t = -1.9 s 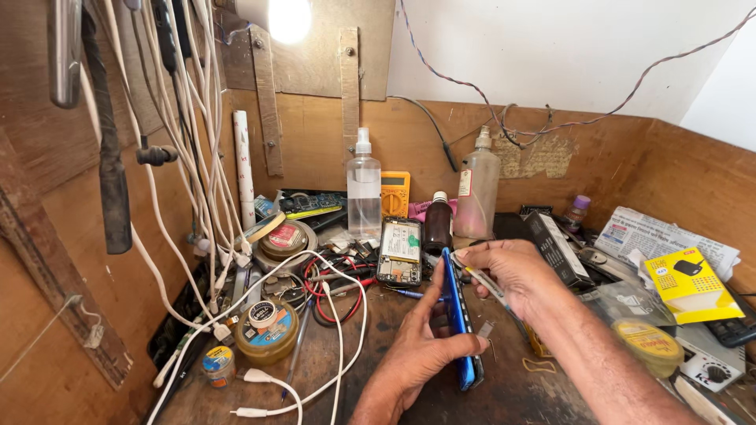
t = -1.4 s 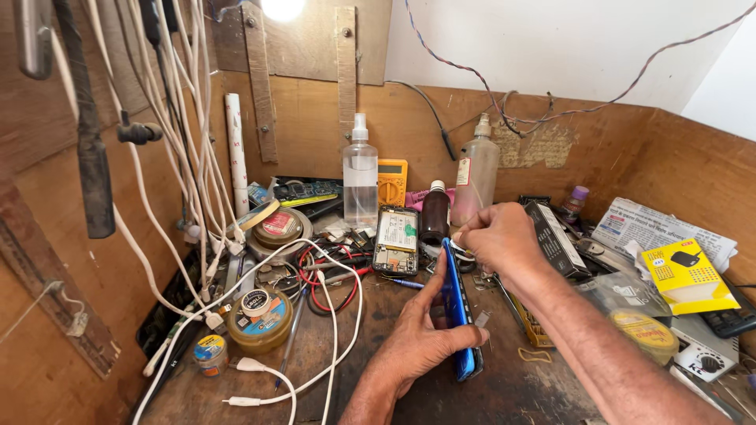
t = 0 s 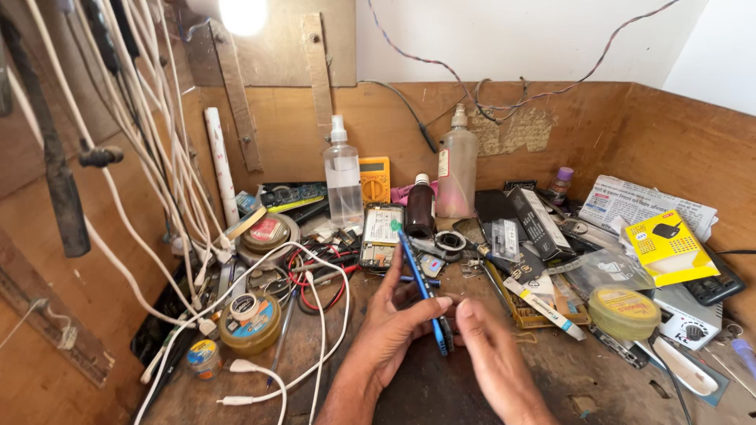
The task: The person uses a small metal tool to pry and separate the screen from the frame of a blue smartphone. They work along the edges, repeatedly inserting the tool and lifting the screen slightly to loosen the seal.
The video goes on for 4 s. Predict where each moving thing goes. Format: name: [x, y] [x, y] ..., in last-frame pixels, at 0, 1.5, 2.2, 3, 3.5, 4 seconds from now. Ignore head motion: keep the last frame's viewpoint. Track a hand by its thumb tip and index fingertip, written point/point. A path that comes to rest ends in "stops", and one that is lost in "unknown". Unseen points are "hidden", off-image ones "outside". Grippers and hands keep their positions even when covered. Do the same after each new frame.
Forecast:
blue smartphone: [425, 292] [434, 289] [422, 304] [429, 291] [443, 290] [445, 292]
left hand: [443, 305]/[399, 246] [436, 266]/[386, 255] [356, 274]/[403, 256] [415, 270]/[412, 252] [444, 296]/[403, 247] [440, 285]/[402, 250]
right hand: [465, 310]/[442, 305] [487, 297]/[439, 300] [491, 306]/[459, 317] [458, 341]/[445, 300] [477, 324]/[464, 297] [473, 322]/[460, 296]

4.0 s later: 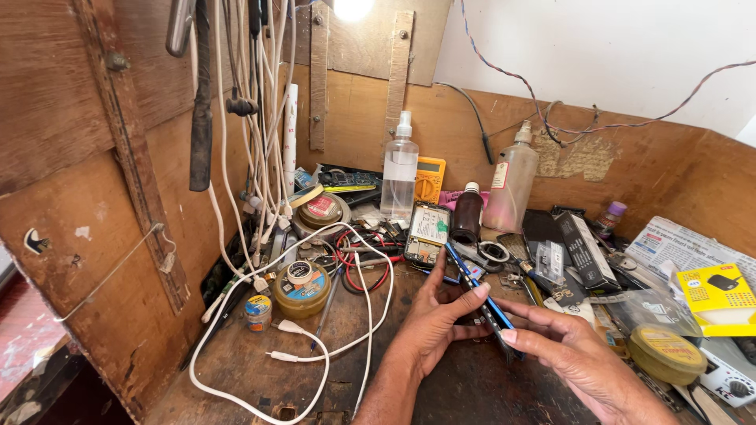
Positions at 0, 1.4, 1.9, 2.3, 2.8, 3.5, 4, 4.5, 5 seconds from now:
blue smartphone: [482, 300] [499, 310] [505, 323] [506, 325] [507, 325] [480, 273] [478, 267] [499, 270] [488, 268]
left hand: [482, 292]/[443, 252] [504, 306]/[454, 250] [505, 303]/[454, 251] [505, 302]/[456, 249] [508, 304]/[465, 250] [504, 296]/[444, 209] [488, 309]/[451, 205] [492, 315]/[483, 213] [485, 314]/[475, 204]
right hand: [508, 334]/[494, 307] [471, 251]/[468, 245] [466, 257]/[475, 254] [465, 256]/[475, 253] [462, 252]/[472, 252] [490, 218]/[485, 210] [504, 238]/[494, 232] [536, 249]/[517, 238] [558, 266]/[542, 263]

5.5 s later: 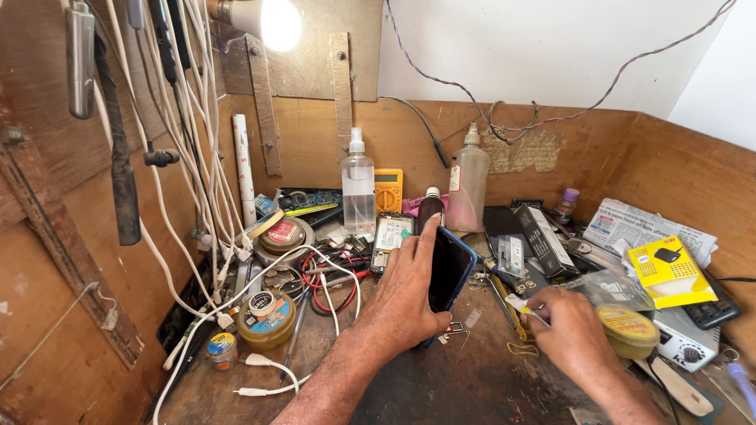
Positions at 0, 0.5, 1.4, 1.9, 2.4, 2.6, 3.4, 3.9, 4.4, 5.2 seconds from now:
thin metal pry tool with white and yellow handle: [532, 313] [537, 311] [496, 301] [484, 287] [480, 270] [481, 263] [475, 252] [472, 248] [482, 256] [501, 269]
right hand: [529, 317]/[536, 306] [525, 313]/[539, 308] [484, 263]/[481, 248] [479, 258]/[477, 250] [479, 255]/[479, 248] [481, 253]/[484, 247] [474, 247]/[474, 249] [473, 247]/[475, 249] [479, 246]/[475, 245] [499, 268]/[493, 262]

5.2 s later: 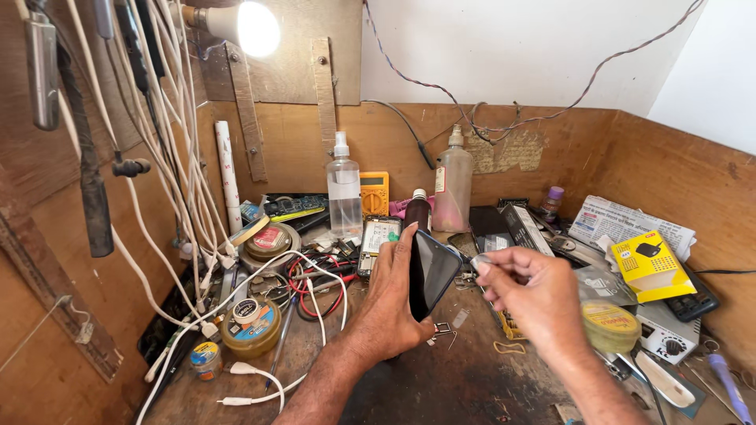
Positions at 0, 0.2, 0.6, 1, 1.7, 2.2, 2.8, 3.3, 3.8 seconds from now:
blue smartphone: [431, 276] [432, 276] [434, 276] [434, 275] [418, 267] [409, 305] [411, 310] [402, 301] [407, 307]
thin metal pry tool with white and yellow handle: [486, 269] [475, 270] [475, 268] [475, 268] [490, 321] [480, 346] [475, 356] [488, 358] [472, 363]
left hand: [429, 320]/[409, 221] [428, 322]/[409, 223] [426, 321]/[411, 224] [428, 322]/[409, 222] [430, 305]/[386, 218] [415, 294]/[387, 249] [413, 298]/[384, 259] [388, 283]/[383, 262] [389, 284]/[388, 267]
right hand: [484, 268]/[478, 263] [475, 271]/[471, 265] [474, 269]/[473, 262] [475, 268]/[473, 262] [482, 284]/[480, 279] [448, 334]/[450, 319] [445, 343]/[447, 329] [456, 345]/[457, 333] [446, 352]/[450, 334]

